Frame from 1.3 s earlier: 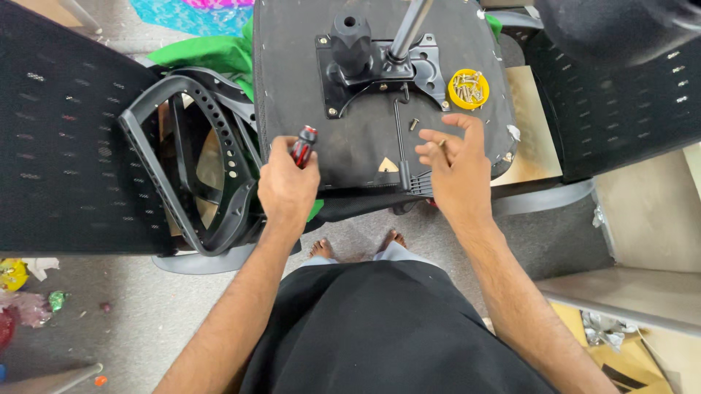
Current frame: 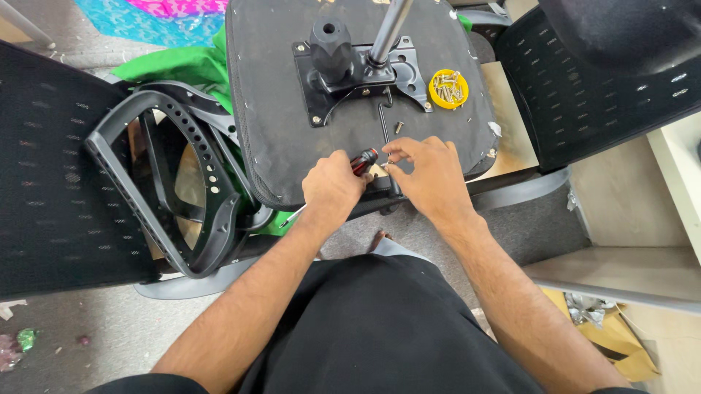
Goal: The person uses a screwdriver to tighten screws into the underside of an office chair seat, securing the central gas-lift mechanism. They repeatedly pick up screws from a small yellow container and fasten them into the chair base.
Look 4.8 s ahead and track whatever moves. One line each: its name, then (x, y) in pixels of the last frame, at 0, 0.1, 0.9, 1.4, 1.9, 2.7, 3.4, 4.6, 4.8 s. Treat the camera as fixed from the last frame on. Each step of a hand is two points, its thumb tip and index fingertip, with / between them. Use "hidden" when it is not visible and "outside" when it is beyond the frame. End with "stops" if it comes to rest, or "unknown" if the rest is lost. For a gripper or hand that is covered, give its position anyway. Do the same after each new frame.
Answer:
red and black screwdriver: (359, 164) (359, 164) (359, 160) (359, 161) (361, 160) (350, 152) (411, 116) stops
small metal screw: (384, 165) (383, 166) (374, 172) (374, 171) hidden hidden (372, 167) (367, 161) (373, 162)
left hand: (369, 178)/(344, 171) (371, 179)/(345, 170) (372, 180)/(345, 168) (374, 180)/(347, 171) (373, 177)/(348, 169) (363, 165)/(344, 154) (375, 179)/(364, 161) (366, 157)/(367, 150) (371, 166)/(374, 154)
right hand: (389, 171)/(388, 153) (386, 171)/(383, 152) (383, 176)/(376, 166) (381, 173)/(378, 166) (377, 170)/(381, 174) (382, 160)/(383, 132) (423, 109)/(445, 62) (422, 112)/(444, 67) (423, 114)/(445, 69)

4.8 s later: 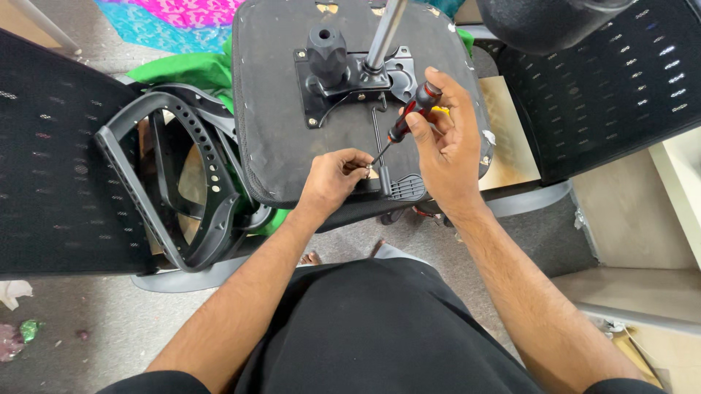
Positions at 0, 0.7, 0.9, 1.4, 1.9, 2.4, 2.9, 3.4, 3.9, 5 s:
red and black screwdriver: (404, 123) (400, 128) (399, 127) (401, 128) (406, 129) (404, 131) (404, 131) (400, 131) (397, 137) (392, 129)
left hand: (366, 171)/(369, 159) (365, 175)/(371, 157) (367, 176)/(371, 157) (368, 176)/(374, 164) (369, 177)/(374, 165) (375, 174)/(375, 164) (372, 175)/(378, 154) (372, 176)/(370, 168) (374, 178)/(377, 166) (393, 157)/(376, 118)
right hand: (411, 120)/(432, 76) (404, 129)/(424, 88) (401, 126)/(418, 84) (404, 133)/(424, 90) (398, 129)/(432, 95) (398, 131)/(432, 98) (396, 136)/(427, 103) (395, 137)/(424, 94) (403, 145)/(421, 106) (389, 137)/(411, 106)

